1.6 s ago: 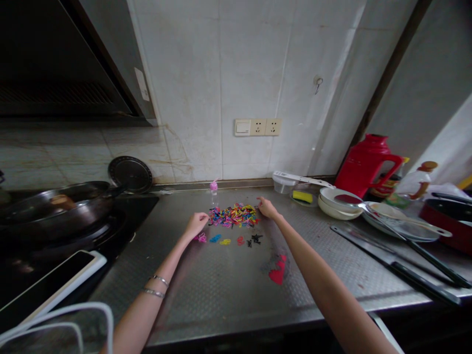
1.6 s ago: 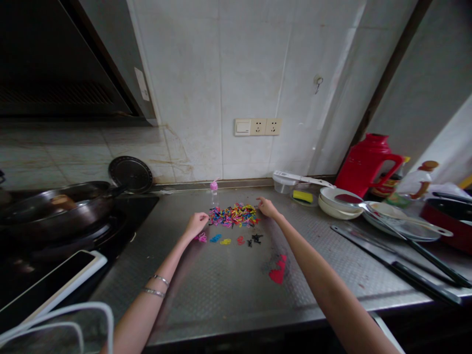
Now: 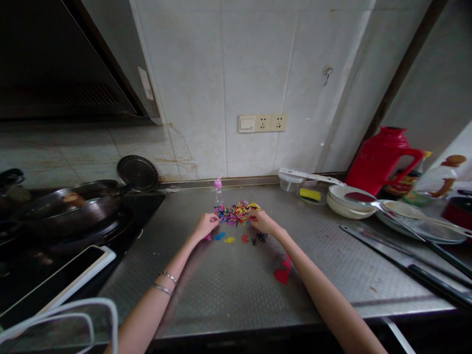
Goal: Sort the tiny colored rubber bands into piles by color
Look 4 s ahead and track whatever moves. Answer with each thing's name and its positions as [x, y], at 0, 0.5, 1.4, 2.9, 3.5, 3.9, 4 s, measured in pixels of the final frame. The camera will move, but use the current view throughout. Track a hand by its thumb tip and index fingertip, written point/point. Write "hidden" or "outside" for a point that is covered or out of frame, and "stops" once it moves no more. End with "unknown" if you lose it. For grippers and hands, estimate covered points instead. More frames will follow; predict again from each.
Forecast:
pink rubber band: [219, 219] [219, 219] [198, 235] hidden hidden hidden hidden
pink rubber band: hidden hidden hidden [254, 219] [222, 210] [207, 219] [211, 218]
left hand: [221, 220]/[220, 223] [220, 219]/[219, 221] [199, 236]/[199, 234] [209, 209]/[211, 210] [204, 207]/[207, 208] [206, 209]/[207, 209] [207, 210]/[209, 210]
right hand: [254, 221]/[244, 221] [255, 221]/[247, 222] [256, 226]/[247, 216] [257, 220]/[249, 212] [227, 221]/[219, 211] [213, 229]/[203, 222] [217, 226]/[208, 219]

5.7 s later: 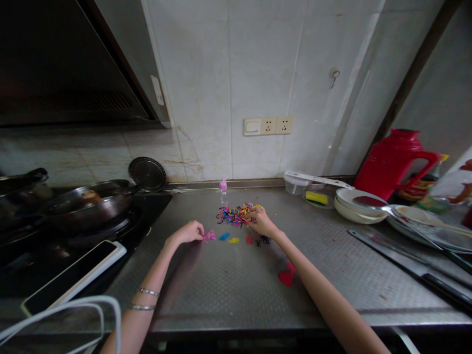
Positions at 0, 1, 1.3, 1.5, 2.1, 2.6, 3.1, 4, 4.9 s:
pink rubber band: hidden [219, 217] [221, 217] [222, 217] [216, 218] [210, 225] hidden hidden hidden
left hand: [203, 238]/[205, 238] [219, 220]/[221, 218] [221, 220]/[222, 220] [221, 220]/[222, 220] [216, 219]/[217, 221] [212, 224]/[212, 225] [202, 212]/[203, 216] [218, 223]/[217, 225] [225, 223]/[224, 224]
right hand: [249, 222]/[245, 218] [238, 224]/[236, 222] [237, 224]/[237, 220] [237, 224]/[238, 221] [238, 221]/[237, 220] [237, 221]/[236, 221] [217, 225]/[216, 224] [259, 212]/[255, 213] [260, 217]/[256, 217]

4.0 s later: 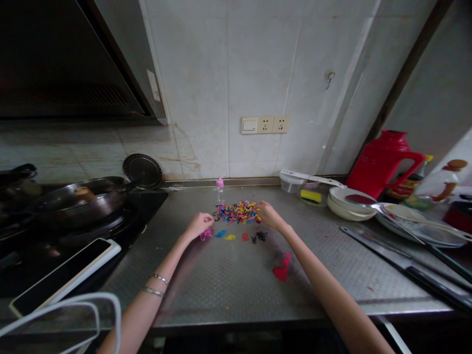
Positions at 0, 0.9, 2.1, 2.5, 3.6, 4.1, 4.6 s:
blue rubber band: hidden hidden [249, 218] [249, 217] [222, 230] hidden hidden
left hand: [214, 221]/[214, 222] [221, 220]/[221, 222] [203, 222]/[202, 226] [202, 222]/[202, 226] [204, 222]/[205, 226] [209, 222]/[209, 221] [215, 221]/[217, 221]
right hand: [255, 210]/[252, 210] [257, 215]/[253, 215] [250, 221]/[248, 220] [249, 220]/[248, 220] [223, 232]/[222, 232] [238, 215]/[236, 216] [248, 212]/[245, 214]

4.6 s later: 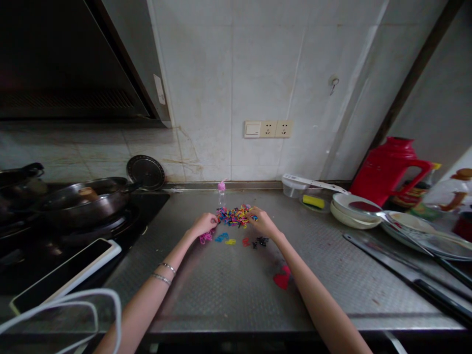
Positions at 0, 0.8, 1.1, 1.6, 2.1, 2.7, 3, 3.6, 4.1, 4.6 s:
black rubber band: [219, 221] [247, 231] [258, 237] [258, 240] hidden hidden hidden hidden hidden hidden
left hand: [216, 224]/[218, 224] [247, 233]/[248, 235] [255, 241]/[259, 240] [252, 244]/[258, 242] [254, 233]/[256, 232] [214, 215]/[215, 216] [214, 219]/[212, 218] [217, 219]/[217, 217] stops
right hand: [250, 217]/[246, 219] [257, 215]/[253, 214] [259, 216]/[254, 216] [265, 222]/[259, 223] [262, 228]/[259, 226] [262, 226]/[260, 228] [259, 224]/[259, 227] [265, 229]/[264, 232] [268, 222]/[264, 223] [270, 220]/[266, 221]

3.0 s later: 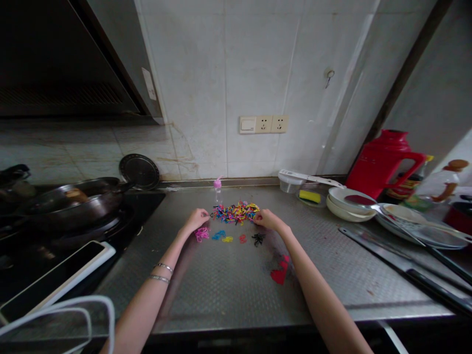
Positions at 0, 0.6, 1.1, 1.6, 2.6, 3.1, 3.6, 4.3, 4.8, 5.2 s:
black rubber band: hidden [213, 216] [213, 217] [213, 216] [261, 238] hidden hidden hidden hidden hidden
red rubber band: hidden [263, 219] [262, 216] [262, 216] [263, 215] [261, 217] [261, 215] [248, 227] [247, 239] hidden
left hand: [210, 217]/[209, 216] [213, 217]/[214, 215] [214, 216]/[212, 215] [213, 215]/[213, 217] [259, 245]/[260, 240] [239, 222]/[241, 222] [223, 212]/[224, 213] [215, 214]/[217, 213] [216, 220]/[214, 219] [213, 218]/[214, 220]
right hand: [256, 221]/[256, 224] [262, 225]/[261, 228] [265, 218]/[261, 220] [266, 216]/[263, 218] [267, 218]/[261, 215] [263, 219]/[258, 219] [265, 217]/[259, 214] [252, 228]/[247, 227] [249, 228]/[245, 228] [257, 220]/[252, 221]

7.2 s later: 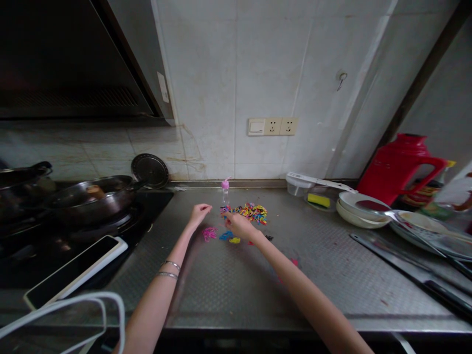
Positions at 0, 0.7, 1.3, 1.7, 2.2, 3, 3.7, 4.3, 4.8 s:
yellow rubber band: hidden hidden [250, 221] [243, 223] [235, 232] hidden hidden hidden hidden
blue rubber band: hidden hidden hidden hidden hidden hidden [221, 210] [221, 210] [224, 220]
left hand: [212, 207]/[212, 210] [220, 213]/[221, 214] [222, 212]/[223, 215] [221, 213]/[221, 217] [222, 215]/[221, 218] [227, 216]/[226, 218] [221, 211]/[221, 210] [221, 211]/[220, 211] [224, 221]/[224, 221]
right hand: [229, 223]/[222, 217] [249, 221]/[248, 220] [252, 226]/[250, 222] [247, 226]/[241, 224] [240, 231]/[234, 229] [257, 220]/[253, 217] [259, 220]/[254, 216] stops

